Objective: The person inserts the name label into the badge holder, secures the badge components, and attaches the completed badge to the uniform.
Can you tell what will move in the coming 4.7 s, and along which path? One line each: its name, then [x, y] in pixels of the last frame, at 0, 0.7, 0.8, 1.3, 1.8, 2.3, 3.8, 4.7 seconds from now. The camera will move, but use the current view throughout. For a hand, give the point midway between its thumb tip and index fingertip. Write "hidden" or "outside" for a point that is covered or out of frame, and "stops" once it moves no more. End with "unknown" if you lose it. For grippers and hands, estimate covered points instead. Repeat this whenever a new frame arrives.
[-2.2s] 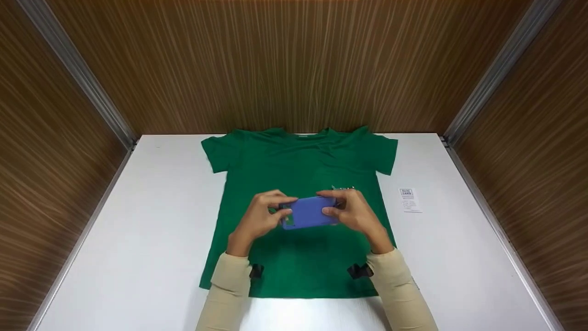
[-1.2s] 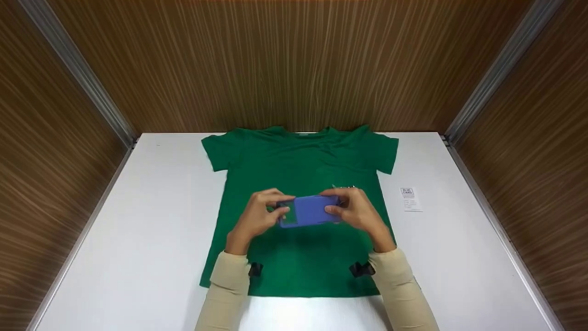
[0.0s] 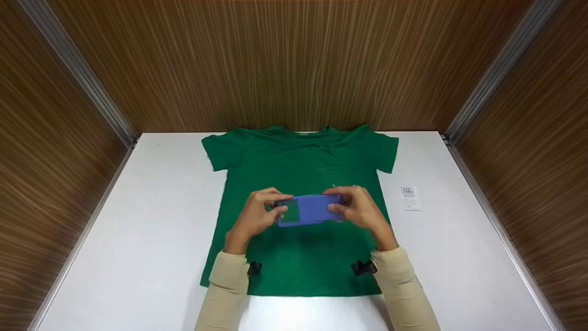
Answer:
blue badge holder frame with clear window: [299, 211] [295, 209] [295, 209] [294, 209] [293, 209] [287, 206] stops
solid blue badge back plate: [322, 208] [326, 206] [327, 206] [329, 206] [331, 204] [334, 203] [335, 208] [333, 212]
left hand: [295, 200] [292, 199] [292, 200] [291, 199] [290, 199] [284, 197] stops
right hand: [331, 198] [336, 196] [337, 196] [339, 195] [340, 195] [344, 194] [345, 199] [343, 203]

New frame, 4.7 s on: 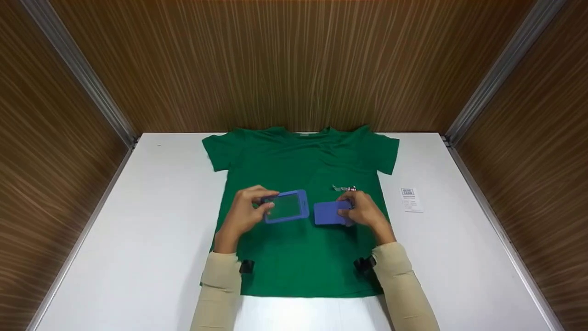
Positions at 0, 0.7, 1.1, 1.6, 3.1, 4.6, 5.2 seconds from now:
right hand: [343, 204] [343, 206] [344, 206] [345, 207] [345, 212] [373, 194] [398, 187]

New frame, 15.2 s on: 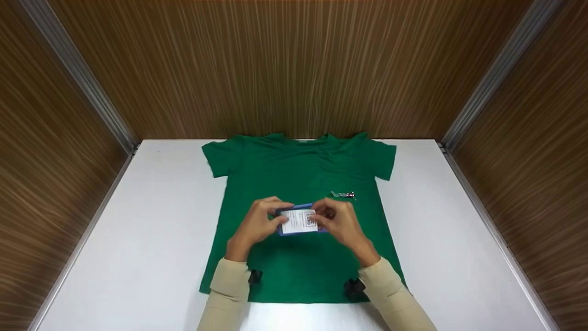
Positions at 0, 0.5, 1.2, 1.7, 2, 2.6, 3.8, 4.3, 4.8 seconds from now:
right hand: [315, 211] [315, 212] [332, 199] [343, 207] [344, 210] [344, 216] stops

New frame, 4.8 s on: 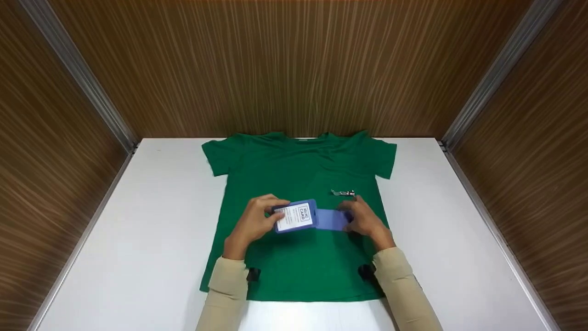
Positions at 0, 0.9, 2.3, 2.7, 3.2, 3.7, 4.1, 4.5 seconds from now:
solid blue badge back plate: [334, 220] [335, 207] [340, 197] [334, 203] stops
right hand: [346, 216] [345, 198] [356, 186] [349, 191] stops

